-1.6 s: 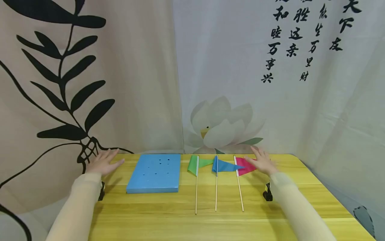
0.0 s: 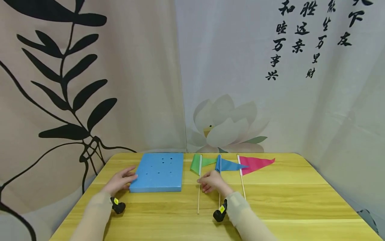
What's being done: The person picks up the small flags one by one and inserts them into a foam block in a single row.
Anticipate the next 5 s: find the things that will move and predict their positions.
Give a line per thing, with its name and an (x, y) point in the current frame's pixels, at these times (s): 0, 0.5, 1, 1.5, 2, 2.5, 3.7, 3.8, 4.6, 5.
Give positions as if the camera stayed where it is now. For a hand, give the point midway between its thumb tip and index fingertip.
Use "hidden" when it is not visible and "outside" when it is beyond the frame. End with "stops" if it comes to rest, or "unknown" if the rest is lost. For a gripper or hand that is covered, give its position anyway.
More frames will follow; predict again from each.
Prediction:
green pennant flag: (200, 168) (200, 167) (200, 168) (200, 167) (200, 166) (201, 167) (207, 142) (208, 138) (214, 124) (211, 118)
right hand: (194, 182) (195, 183) (195, 185) (195, 185) (197, 184) (199, 183) (198, 161) (198, 157) (197, 146) (192, 142)

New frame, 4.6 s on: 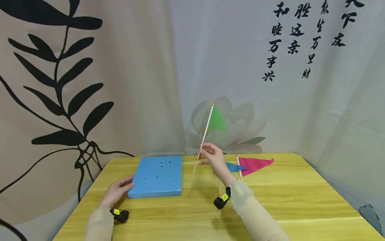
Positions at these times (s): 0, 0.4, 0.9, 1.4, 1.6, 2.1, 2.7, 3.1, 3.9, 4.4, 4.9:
green pennant flag: (212, 125) (209, 120) (200, 122) (190, 123) (186, 124) (175, 128) (165, 131) (153, 136) (156, 138) stops
right hand: (196, 148) (190, 144) (179, 142) (167, 144) (164, 145) (154, 149) (149, 153) (142, 160) (182, 153) (212, 172) (216, 187)

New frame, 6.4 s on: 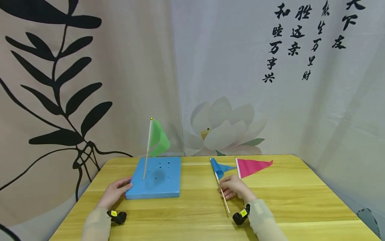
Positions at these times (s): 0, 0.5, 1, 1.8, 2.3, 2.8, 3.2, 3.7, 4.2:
blue pennant flag: (218, 171) (217, 157) (225, 147) (231, 136) (225, 130) (202, 129) (191, 133) (180, 134) (170, 142)
right hand: (214, 184) (216, 174) (218, 166) (217, 159) (202, 150) (178, 147) (169, 150) (161, 152) (156, 158)

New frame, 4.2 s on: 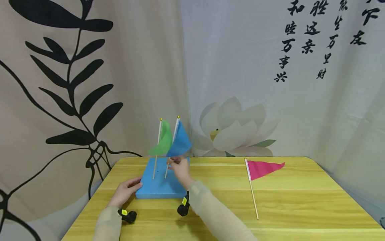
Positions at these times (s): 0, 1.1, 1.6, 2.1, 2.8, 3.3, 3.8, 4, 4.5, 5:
right hand: (165, 159) (190, 156) (223, 166) (244, 178) (250, 189) (251, 191) (252, 191) (252, 189) (249, 182) (246, 182)

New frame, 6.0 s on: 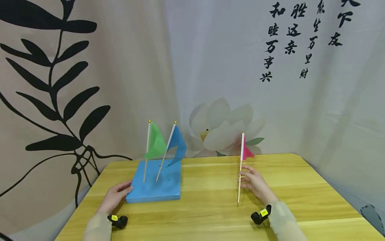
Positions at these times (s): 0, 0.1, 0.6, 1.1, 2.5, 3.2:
pink pennant flag: (245, 152) (245, 151) (247, 145) (247, 135) (211, 130) (197, 130)
right hand: (236, 170) (236, 169) (234, 163) (231, 153) (187, 151) (175, 153)

